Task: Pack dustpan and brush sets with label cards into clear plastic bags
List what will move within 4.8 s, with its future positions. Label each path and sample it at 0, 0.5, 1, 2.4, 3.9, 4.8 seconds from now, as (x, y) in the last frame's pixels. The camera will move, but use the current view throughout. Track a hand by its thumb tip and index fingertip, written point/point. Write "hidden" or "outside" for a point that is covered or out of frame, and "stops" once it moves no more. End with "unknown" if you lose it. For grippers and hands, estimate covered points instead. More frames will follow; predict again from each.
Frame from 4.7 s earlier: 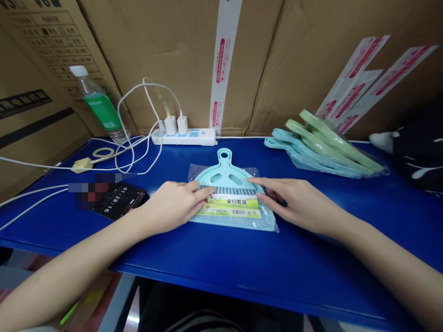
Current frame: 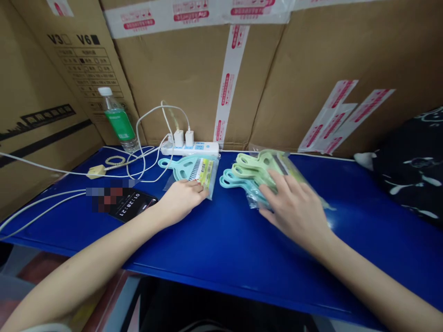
light blue dustpan and brush set: (191, 171) (197, 171) (197, 178) stops
yellow label card: (206, 172) (213, 175) (212, 181) stops
clear plastic bag: (195, 174) (201, 176) (200, 182) stops
left hand: (195, 196)/(204, 196) (207, 200)/(212, 203) (208, 202)/(215, 204) (204, 203)/(207, 205) stops
right hand: (264, 197)/(261, 192) (263, 197)/(261, 191) (245, 205)/(246, 185) (244, 212)/(238, 215) (241, 213)/(236, 216) (240, 215)/(236, 218)

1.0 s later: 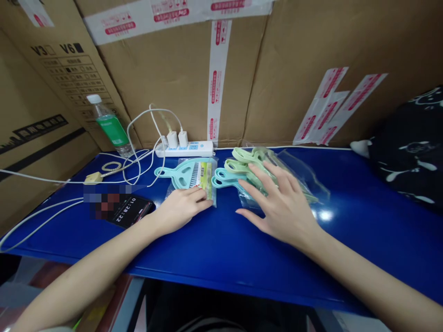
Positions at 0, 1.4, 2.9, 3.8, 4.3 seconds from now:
right hand: (237, 204)/(237, 184) (233, 212)/(229, 214) (231, 214)/(228, 216) stops

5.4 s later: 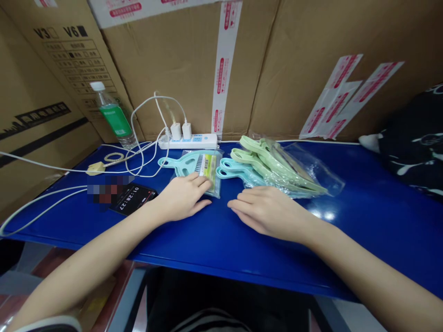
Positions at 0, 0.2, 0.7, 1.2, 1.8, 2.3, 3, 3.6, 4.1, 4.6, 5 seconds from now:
left hand: (209, 199)/(208, 188) (205, 195)/(204, 190) (205, 196)/(201, 195) (197, 191)/(203, 191) (200, 173)/(209, 169) (202, 167)/(204, 165) (207, 165)/(211, 150) (208, 165)/(213, 162) (206, 163)/(208, 166) (204, 175)/(202, 177) (198, 181)/(200, 189)
right hand: (234, 206)/(236, 214) (234, 206)/(236, 213) (228, 210)/(217, 204) (219, 218)/(205, 197) (221, 216)/(205, 200) stops

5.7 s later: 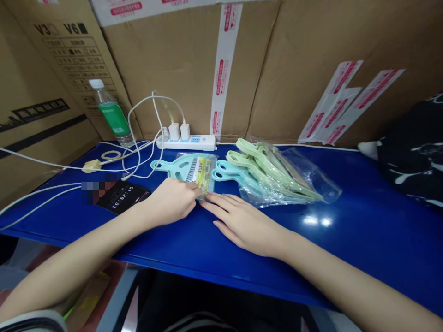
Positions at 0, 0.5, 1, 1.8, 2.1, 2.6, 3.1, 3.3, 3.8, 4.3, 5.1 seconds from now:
left hand: (191, 196)/(196, 197) (189, 194)/(190, 196) (194, 190)/(196, 193) (188, 194)/(185, 200) (188, 194)/(188, 199) (187, 194)/(189, 197) (188, 193)/(191, 194) (187, 193)/(193, 195) (186, 193)/(193, 194) (193, 193)/(193, 196) (194, 195)/(191, 197)
right hand: (214, 221)/(199, 204) (218, 217)/(205, 210) (218, 217)/(204, 206) (220, 216)/(206, 206) (220, 216)/(206, 206) (221, 214)/(208, 206) (221, 214)/(208, 204) stops

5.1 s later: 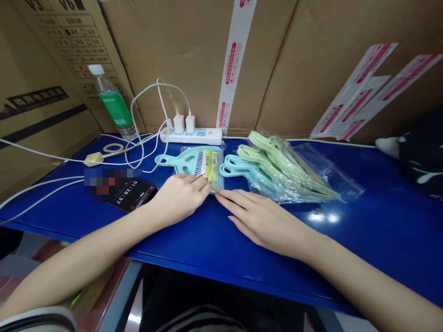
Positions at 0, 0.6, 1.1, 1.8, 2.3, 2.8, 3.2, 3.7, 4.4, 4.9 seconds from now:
light blue dustpan and brush set: (195, 165) (195, 165) (195, 165) (195, 165) (195, 165) (199, 171) (203, 180) (227, 204) (232, 221) (234, 223)
yellow label card: (210, 169) (210, 169) (210, 169) (210, 169) (210, 169) (217, 175) (220, 182) (246, 200) (244, 203) (253, 172)
clear plastic bag: (199, 169) (199, 169) (199, 169) (199, 169) (199, 169) (206, 176) (214, 185) (239, 215) (244, 230) (248, 236)
pile of green and blue dustpan sets: (283, 170) (283, 169) (285, 169) (289, 166) (303, 158) stops
left hand: (201, 191)/(198, 193) (199, 188)/(197, 193) (199, 190)/(197, 192) (197, 189)/(198, 192) (195, 193)/(200, 191) (206, 199)/(205, 200) (189, 175)/(186, 170) (202, 197)/(208, 195) (204, 233)/(214, 245) (209, 197)/(218, 200)
right hand: (230, 213)/(215, 200) (244, 189)/(239, 158) (249, 186)/(236, 165) (258, 173)/(245, 161) (271, 161)/(261, 150) (243, 186)/(223, 175) (258, 189)/(239, 197) (252, 186)/(255, 196) (250, 200)/(252, 196) (263, 173)/(265, 180)

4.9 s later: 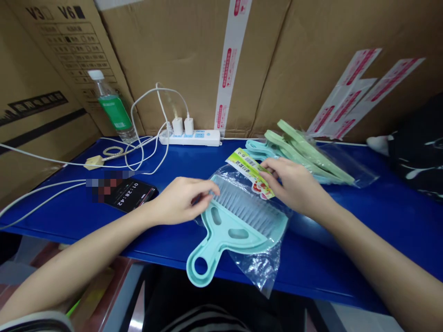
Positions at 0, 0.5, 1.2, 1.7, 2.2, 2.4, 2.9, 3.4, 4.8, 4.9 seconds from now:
light blue dustpan and brush set: (234, 221) (233, 221) (233, 221) (233, 221) (232, 224) (235, 226) (232, 191) (233, 182) (226, 195) (226, 198)
yellow label card: (251, 172) (231, 176) (195, 163) (198, 155) stops
clear plastic bag: (248, 232) (247, 232) (247, 232) (246, 230) (251, 234) (254, 235) (236, 201) (187, 196) (110, 160) (110, 160)
left hand: (209, 197)/(218, 199) (203, 176)/(207, 163) (194, 172)/(190, 170) (199, 174)/(194, 170) (220, 210)/(210, 189) (221, 232)/(220, 177) (207, 179)/(203, 154) (168, 162)/(174, 158) (200, 198)/(200, 193) (203, 205)/(206, 196)
right hand: (261, 172)/(262, 179) (250, 175)/(239, 165) (255, 186)/(247, 190) (248, 190)/(255, 197) (250, 197)/(259, 203) (247, 201)/(256, 202) (246, 185)/(250, 183) (252, 174)/(243, 173) (259, 172)/(251, 173) (232, 214)/(231, 210)

